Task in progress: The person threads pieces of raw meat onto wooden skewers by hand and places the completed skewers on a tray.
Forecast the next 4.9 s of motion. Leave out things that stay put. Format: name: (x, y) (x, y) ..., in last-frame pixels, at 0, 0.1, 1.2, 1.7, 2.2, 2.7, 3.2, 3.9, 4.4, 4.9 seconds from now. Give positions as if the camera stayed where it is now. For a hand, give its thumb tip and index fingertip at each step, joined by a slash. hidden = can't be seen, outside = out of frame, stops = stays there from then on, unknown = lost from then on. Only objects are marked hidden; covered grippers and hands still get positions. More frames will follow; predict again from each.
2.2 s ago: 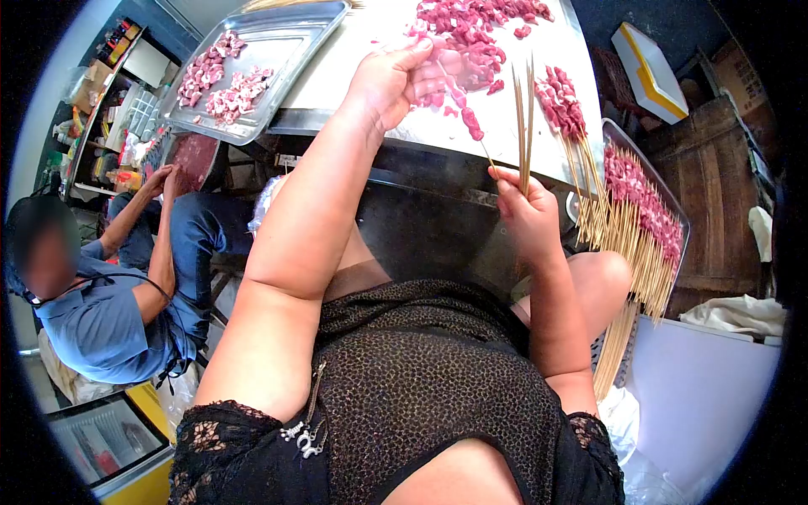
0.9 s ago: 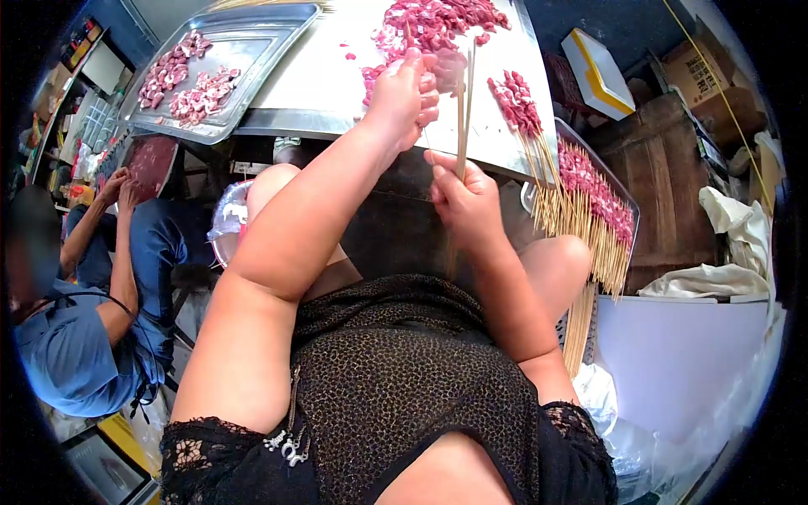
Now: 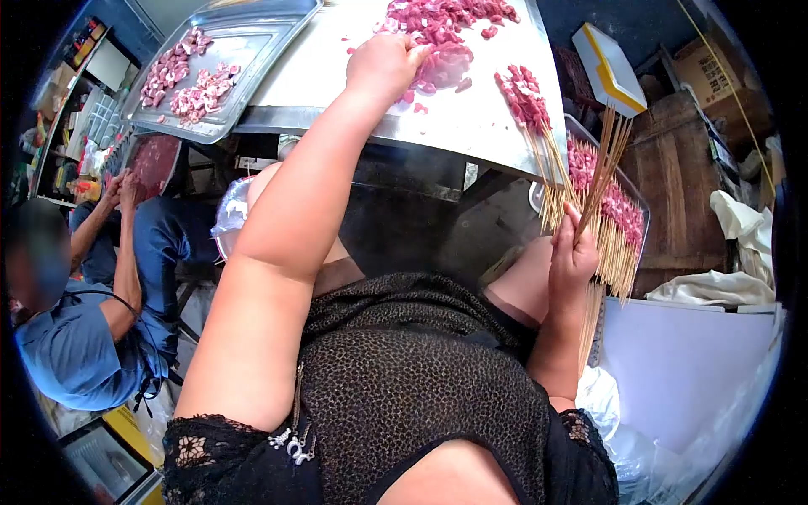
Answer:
bunch of bare wooden skewers: (601, 170) (600, 166) (482, 112) (482, 107) (484, 111) (487, 110) (485, 110) (480, 111) (487, 108) (493, 105)
red piece of raw meat: hidden hidden (402, 39) (402, 43) (409, 45) (415, 52) (399, 44) (406, 45) (418, 55) (404, 37)
left hand: (423, 53)/(414, 52) (418, 48)/(414, 44) (393, 35)/(400, 30) (404, 42)/(407, 37) (411, 43)/(412, 38) (424, 60)/(429, 52) (397, 38)/(415, 42) (405, 42)/(419, 43) (425, 52)/(436, 55) (399, 39)/(412, 38)
right hand: (568, 220)/(566, 205) (560, 215)/(557, 200) (475, 170)/(468, 157) (475, 169)/(468, 157) (482, 172)/(475, 159) (465, 171)/(455, 159) (472, 172)/(462, 161) (462, 173)/(453, 160) (466, 169)/(458, 157) (473, 170)/(465, 158)

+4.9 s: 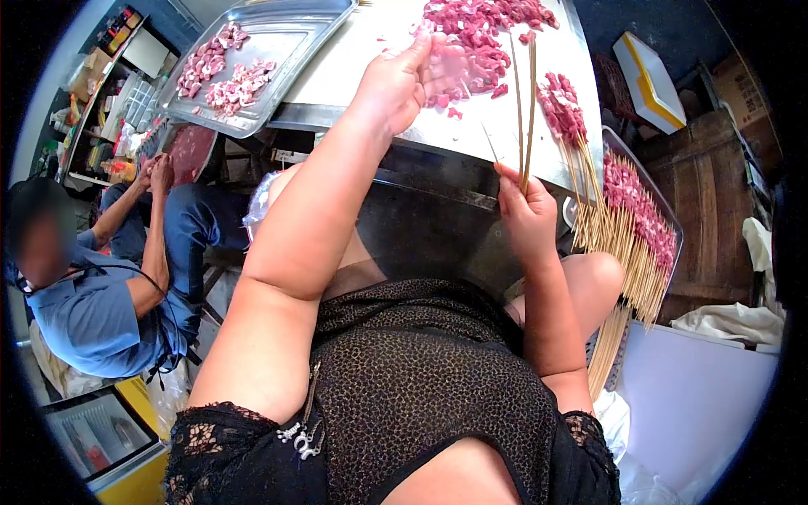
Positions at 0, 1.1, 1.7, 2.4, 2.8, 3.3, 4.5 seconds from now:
bunch of bare wooden skewers: (526, 114) (511, 117) (551, 115) (559, 122) (558, 120) (556, 119) (550, 115)
wooden skewer with meat: (475, 111) (463, 115) (505, 105) (511, 111) (510, 111) (508, 112) (504, 108)
red piece of raw meat: (436, 40) (441, 55) (505, 103) (511, 111) (510, 112) stops
left hand: (430, 42)/(444, 41) (432, 53)/(453, 57) (488, 67)/(490, 73) (396, 81)/(397, 72) (396, 44)/(402, 44) (389, 40)/(393, 32) (426, 25)/(431, 27)
right hand: (503, 181)/(496, 168) (491, 182)/(481, 169) (520, 168)/(511, 153) (524, 175)/(516, 162) unknown

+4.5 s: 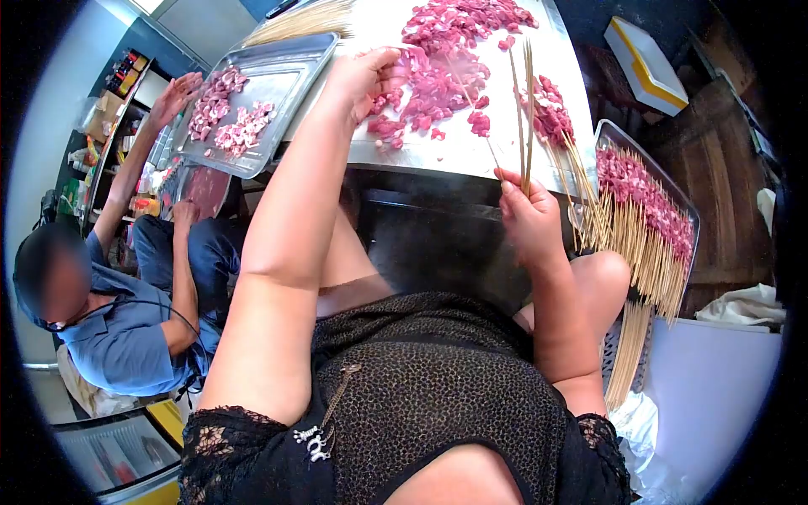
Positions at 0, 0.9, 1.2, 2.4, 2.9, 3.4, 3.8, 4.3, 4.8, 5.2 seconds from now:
bunch of bare wooden skewers: (525, 120) (523, 125) (522, 122) (507, 125) (522, 121) (502, 124) (501, 125) (498, 124) (497, 123) (525, 112)
wooden skewer with meat: (478, 121) (475, 124) (475, 121) (465, 128) (472, 124) (452, 129) (454, 129) (452, 130) (449, 132) (480, 128)
red piece of raw meat: (480, 124) (477, 126) (478, 127) (466, 130) (472, 124) (457, 136) (459, 135) (457, 137) (449, 132) (477, 126)
pale fatty piece of meat: hidden (418, 89) (409, 76) (437, 77) (427, 61) (409, 58) (416, 63) (413, 69) (422, 80) (461, 87)
left hand: (394, 53)/(399, 54) (405, 91)/(409, 85) (408, 83)/(400, 83) (444, 73)/(457, 78) (412, 55)/(439, 61) (404, 58)/(423, 57) (406, 62)/(428, 64) (414, 66)/(434, 74) (418, 77)/(436, 76) (463, 87)/(480, 101)
right hand: (506, 184)/(496, 172) (502, 187)/(493, 175) (502, 184)/(493, 172) (492, 189)/(483, 178) (495, 186)/(486, 173) (488, 193)/(480, 180) (490, 192)/(483, 180) (487, 192)/(481, 179) (481, 189)/(472, 176) (496, 176)/(486, 164)

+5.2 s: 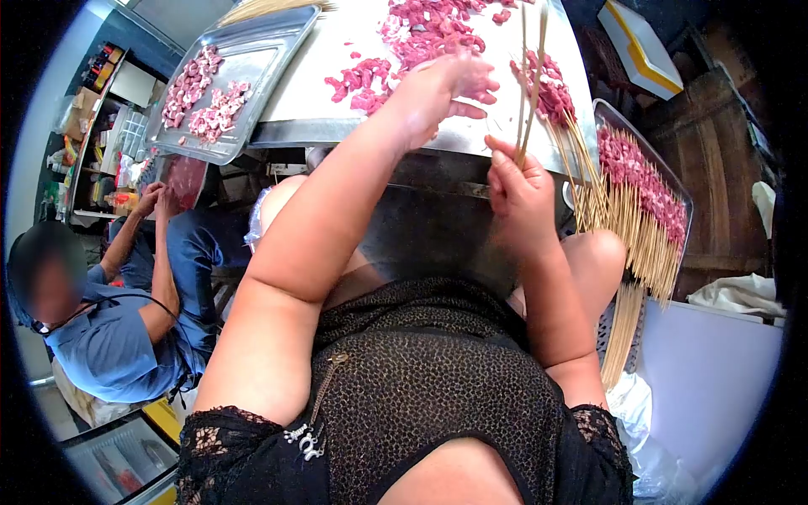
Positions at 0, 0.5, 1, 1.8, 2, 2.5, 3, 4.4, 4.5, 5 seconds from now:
bunch of bare wooden skewers: (529, 88) (560, 102) (510, 106) (504, 104) (504, 103) (503, 99) (484, 99) (567, 65) (567, 93) (524, 58)
wooden skewer with meat: (480, 104) (510, 92) (458, 107) (452, 108) (453, 109) (456, 105) (446, 106) (537, 60) (548, 104) hidden
red piece of raw meat: (476, 101) (512, 95) (462, 113) (456, 114) (458, 116) (458, 109) hidden hidden hidden hidden
pale fatty piece of meat: (460, 58) (505, 71) hidden hidden hidden hidden hidden hidden hidden hidden
red piece of raw meat: hidden hidden (426, 42) (404, 35) (410, 35) (427, 44) (405, 47) hidden hidden hidden
left hand: (462, 58)/(481, 74) (471, 80)/(468, 76) (420, 51)/(429, 45) (399, 27)/(418, 33) (403, 30)/(420, 33) (416, 38)/(436, 42) (405, 37)/(433, 42) (339, 5)/(369, 10) (364, 17)/(372, 15) (439, 58)/(422, 58)
right hand: (497, 156)/(485, 143) (526, 162)/(516, 148) (495, 173)/(484, 161) (492, 175)/(481, 164) (495, 176)/(485, 163) (492, 169)/(483, 157) (481, 172)/(472, 158) (572, 149)/(572, 124) (589, 157)/(590, 138) (514, 131)/(498, 141)

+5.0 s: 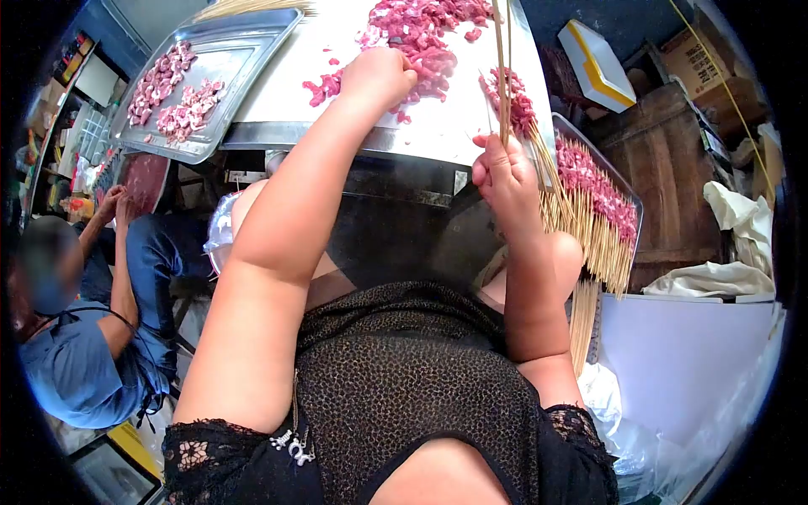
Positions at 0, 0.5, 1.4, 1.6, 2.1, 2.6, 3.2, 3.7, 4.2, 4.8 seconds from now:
bunch of bare wooden skewers: (504, 76) (474, 105) (473, 106) (472, 106) (497, 98) (510, 103) (475, 108) (473, 113) (481, 108) (493, 105)
wooden skewer with meat: (486, 95) (434, 104) (435, 108) (435, 106) (454, 94) (464, 97) (430, 105) (434, 109) (438, 104) (451, 99)
red piece of raw meat: hidden (397, 40) (404, 53) (406, 54) (463, 110) (470, 115) (444, 125) (448, 130) (451, 125) (462, 119)
left hand: (420, 70)/(402, 69) (389, 43)/(404, 49) (403, 52)/(419, 56) (406, 52)/(420, 54) (466, 115)/(471, 120) (369, 91)/(376, 86) (391, 46)/(395, 58) (377, 35)/(384, 38) (392, 47)/(405, 47) (386, 99)/(379, 95)
right hand: (491, 139)/(474, 148) (466, 164)/(457, 157) (468, 166)/(462, 157) (466, 165)/(458, 154) (475, 158)/(468, 143) (485, 157)/(477, 145) (465, 166)/(455, 155) (470, 167)/(462, 159) (474, 167)/(465, 155) (480, 163)/(472, 151)

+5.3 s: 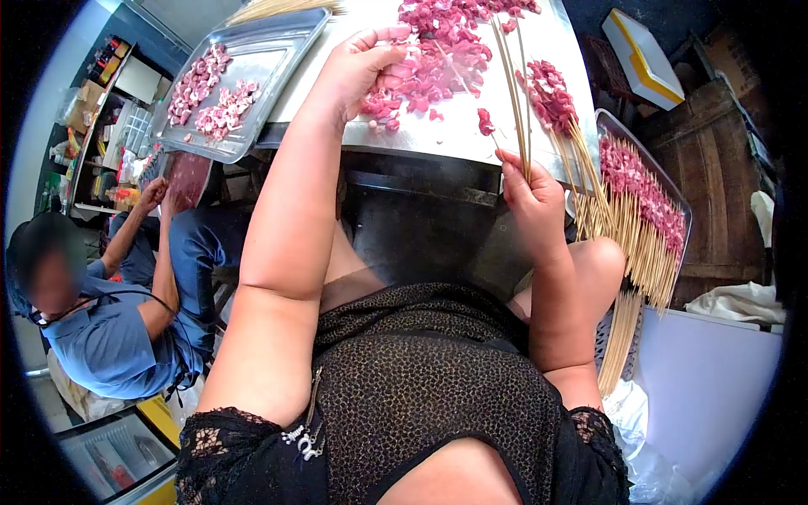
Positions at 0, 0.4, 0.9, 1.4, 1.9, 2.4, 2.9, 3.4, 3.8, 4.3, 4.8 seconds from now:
bunch of bare wooden skewers: (520, 101) (520, 101) (503, 106) (503, 108) (502, 107) (499, 112) (511, 106) stops
wooden skewer with meat: (471, 98) (474, 98) (455, 105) stops
red piece of raw meat: (485, 121) (487, 121) (472, 130) stops
pale fatty piece of meat: (401, 53) (410, 56) (398, 38) (401, 35) (400, 35) (411, 41) (414, 38) (418, 40) (424, 46) (424, 37) (428, 47)
left hand: (402, 50)/(410, 38) (413, 67)/(429, 44) (400, 38)/(414, 45) (403, 36)/(410, 42) (411, 46)/(411, 41) (422, 54)/(427, 41) (413, 39)/(428, 38) (411, 39)/(427, 35) (422, 45)/(441, 42) (419, 42)/(432, 40) (420, 46)/(440, 45)
right hand: (507, 167)/(499, 154) (508, 167)/(500, 153) (497, 172)/(488, 160) (498, 171)/(489, 160) (497, 171)/(490, 160) (485, 174)/(474, 163) stops

